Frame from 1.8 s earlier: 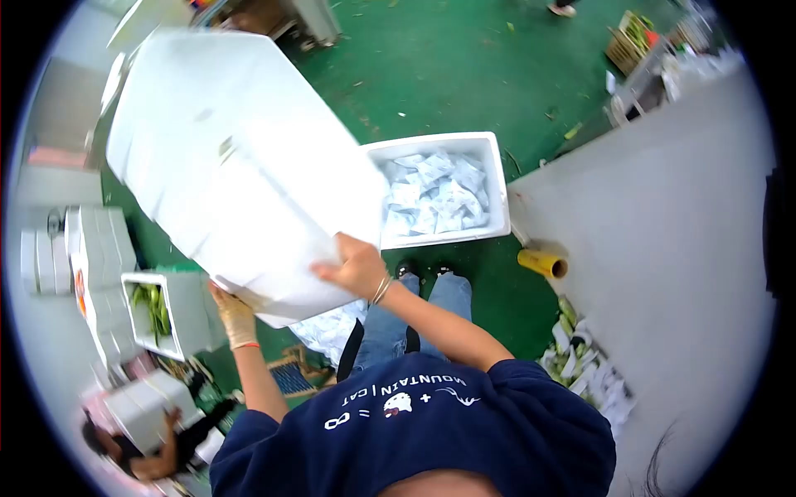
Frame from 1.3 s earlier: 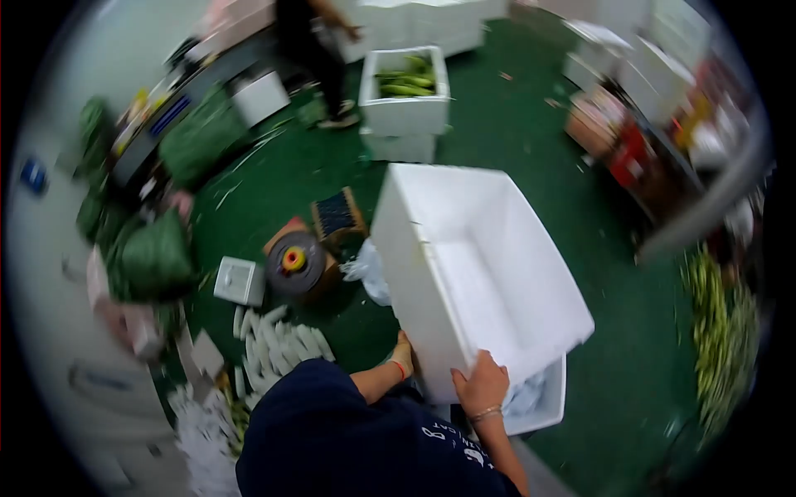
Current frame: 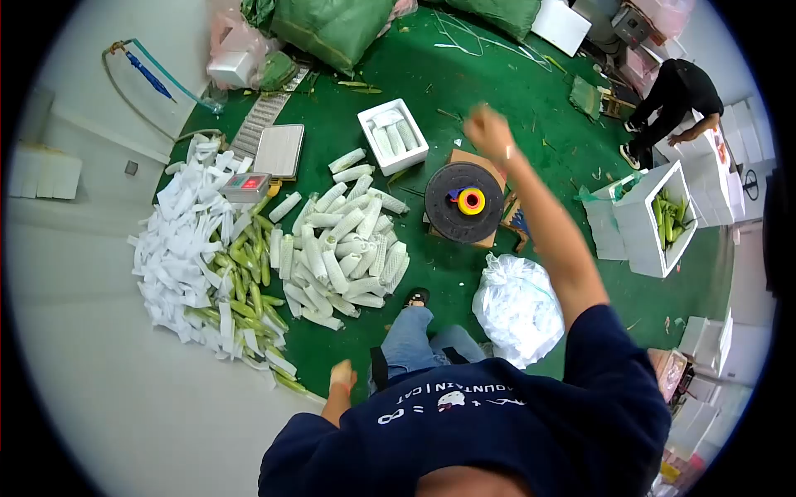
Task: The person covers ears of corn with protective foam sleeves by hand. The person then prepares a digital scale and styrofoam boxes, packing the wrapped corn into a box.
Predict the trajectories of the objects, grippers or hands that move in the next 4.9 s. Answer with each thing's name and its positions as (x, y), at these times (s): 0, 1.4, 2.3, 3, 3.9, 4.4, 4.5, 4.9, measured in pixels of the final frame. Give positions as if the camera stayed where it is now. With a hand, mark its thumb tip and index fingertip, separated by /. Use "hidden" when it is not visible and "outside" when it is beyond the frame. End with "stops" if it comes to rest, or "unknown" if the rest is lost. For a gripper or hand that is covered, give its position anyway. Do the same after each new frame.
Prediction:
digital platform scale: (270, 162) (270, 162) (269, 165) (286, 180) (300, 305) (328, 366) (330, 363) (333, 357)
left hand: (351, 363)/(351, 367) (329, 332)/(333, 338) (249, 193)/(250, 204) (245, 212)/(246, 218) (235, 396)/(240, 394) (276, 398)/(266, 393) (277, 401)/(270, 396) (272, 405)/(272, 409)
right hand: (467, 123)/(475, 121) (414, 176)/(419, 181) (352, 136)/(357, 140) (282, 130)/(285, 132) (360, 253)/(367, 253) (369, 351)/(375, 353) (372, 349)/(379, 351) (377, 361)/(385, 354)

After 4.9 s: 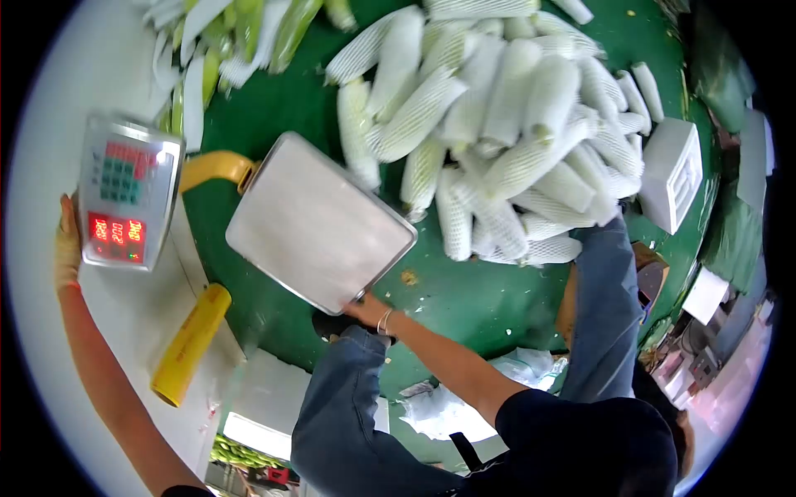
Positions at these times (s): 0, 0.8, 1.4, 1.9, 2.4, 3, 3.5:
digital platform scale: (286, 217) (272, 204) stops
right hand: (340, 304)/(354, 294) (755, 214)/(752, 215) unknown

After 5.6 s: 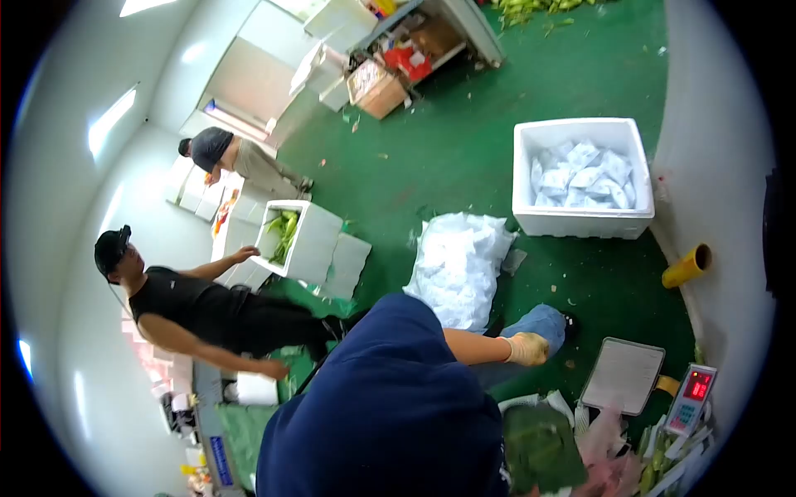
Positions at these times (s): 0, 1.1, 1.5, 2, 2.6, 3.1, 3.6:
pink plastic bag of foam boxes: (607, 460) (607, 460) (607, 460) (607, 460) outside (523, 487) (514, 482)
small green wrapped bundle seat: (542, 447) (560, 424) (557, 366) (544, 338) stops
left hand: (543, 356)/(541, 355) (585, 406)/(588, 404) (605, 407)/(609, 407) (587, 394)/(592, 407) (608, 372)/(612, 372) (596, 400)/(600, 398) outside
right hand: (532, 475)/(532, 475) (502, 371)/(501, 383) (544, 344)/(557, 345) (540, 326)/(551, 325) (534, 464)/(537, 470) outside outside

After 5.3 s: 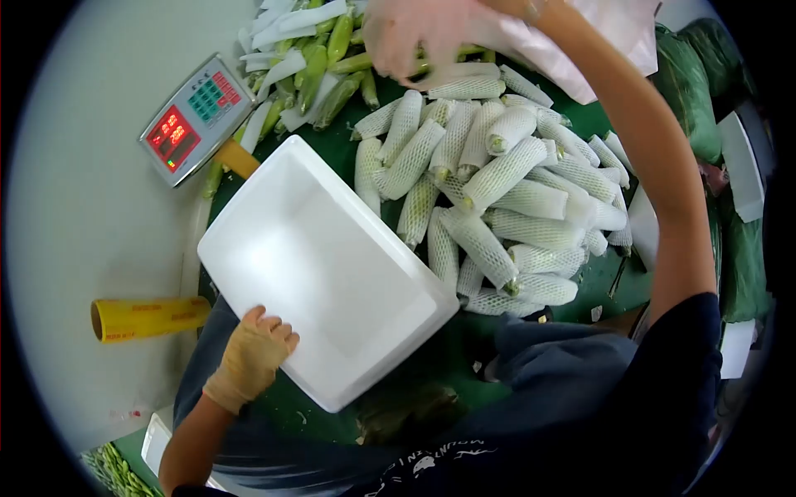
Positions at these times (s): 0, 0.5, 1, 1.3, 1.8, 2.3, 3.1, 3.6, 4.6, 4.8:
pink plastic bag of foam boxes: (510, 37) (486, 87) (486, 87) (499, 70) (506, 85) stops
small white foam box: (323, 273) (302, 262) stops
corn ear in foam sleeve: (369, 176) (369, 176) (369, 176) (369, 176) (372, 159) (370, 161) (354, 231) (235, 220) (277, 267) (277, 267)
corn ear in foam sleeve: (413, 159) (413, 159) (413, 159) (413, 159) (417, 157) (455, 174) (458, 208) (267, 201) (303, 251) (303, 251)
corn ear in foam sleeve: (443, 251) (443, 251) (443, 251) (443, 251) (443, 251) (443, 251) (443, 251) (443, 251) (442, 264) (460, 232)
corn ear in foam sleeve: (479, 246) (479, 246) (479, 246) (479, 246) (479, 246) (479, 246) (479, 246) (479, 246) (515, 259) (512, 260)
left hand: (273, 344)/(283, 335) (235, 323)/(253, 310) (440, 388)/(461, 371) (460, 230)/(445, 209) (377, 163)/(357, 171) (386, 174)/(376, 179) (371, 295)/(350, 229) (253, 237)/(235, 224) (458, 270)/(434, 258) (472, 254)/(455, 238)
right hand: outside (615, 377)/(617, 363) (448, 228)/(429, 204) (462, 43)/(463, 44) (432, 161)/(415, 149) (497, 182)/(500, 156) (445, 245)/(429, 215) (258, 213)/(271, 187) (516, 276)/(518, 253) (504, 271)/(510, 256)

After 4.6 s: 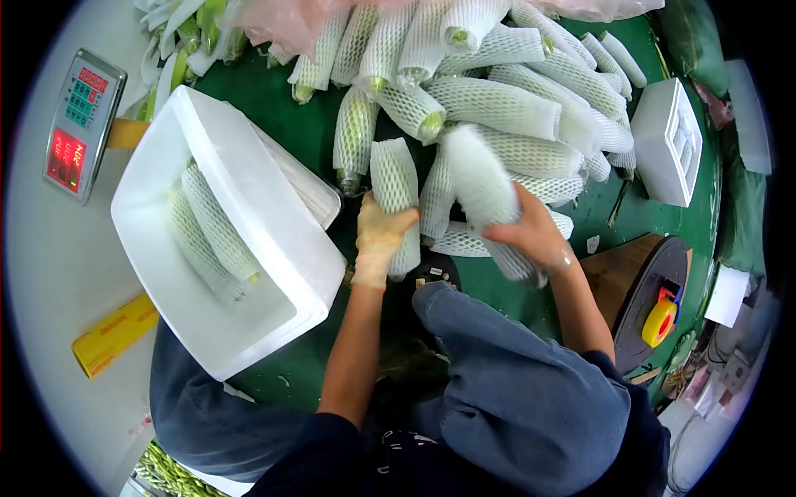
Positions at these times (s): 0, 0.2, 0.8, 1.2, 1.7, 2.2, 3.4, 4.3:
corn ear in foam sleeve: (396, 199) (410, 160) (375, 276) (160, 237) (182, 246) (167, 248) stops
corn ear in foam sleeve: (488, 199) (483, 198) (520, 208) (191, 211) (197, 224) stops
corn ear in foam sleeve: (495, 108) (495, 108) (495, 108) (495, 108) (502, 115) (507, 276) (475, 234) (314, 361)
left hand: (414, 208)/(384, 192) (426, 191)/(405, 167) (406, 363)/(347, 264) (162, 253)/(158, 231) (206, 178)/(181, 148) (363, 364)/(345, 316) (477, 311)/(473, 249) (163, 398)/(148, 382)
right hand: (488, 226)/(492, 188) (471, 219)/(480, 190) (493, 295)/(479, 233) (165, 233)/(194, 171) (487, 131)/(486, 98) (498, 327)/(508, 216) (465, 301)/(470, 271) (465, 428)/(350, 388)

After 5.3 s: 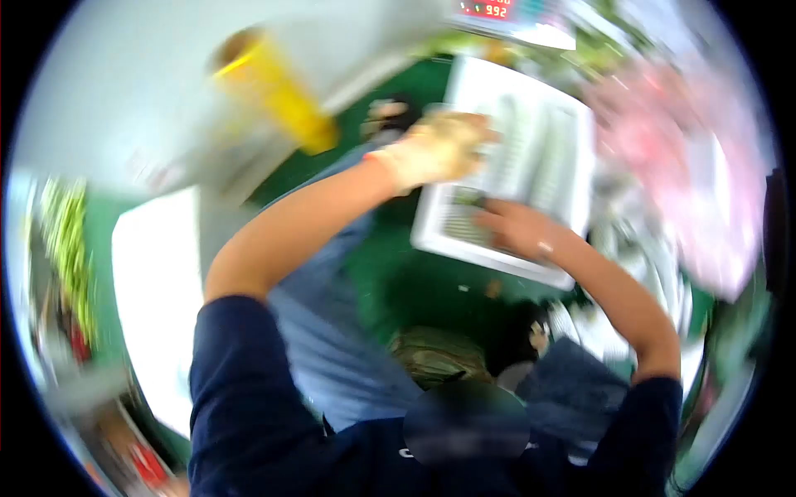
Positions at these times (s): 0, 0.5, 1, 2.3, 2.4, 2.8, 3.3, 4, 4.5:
small white foam box: (507, 171) (507, 171) (507, 171) (521, 181) (509, 177) (608, 304) (701, 396) stops
corn ear in foam sleeve: (479, 224) (488, 231) (499, 239) hidden hidden hidden hidden hidden hidden
white ice pack: hidden hidden (176, 333) (505, 218) (505, 218) (505, 218) (505, 218) hidden hidden
left hand: (479, 164)/(494, 139) (176, 323)/(173, 329) (182, 350)/(181, 342) (444, 146)/(457, 126) (444, 198)/(458, 181) (561, 322)/(558, 313) (708, 372)/(708, 365) (691, 314)/(693, 304) (510, 270)/(508, 258)
right hand: (500, 241)/(484, 221) (609, 231)/(605, 218) (630, 329)/(635, 317) (556, 198)/(596, 168) (552, 222)/(568, 207) (628, 362)/(627, 359) (694, 423)/(691, 426) (685, 370)/(693, 365) (661, 353)/(677, 355)

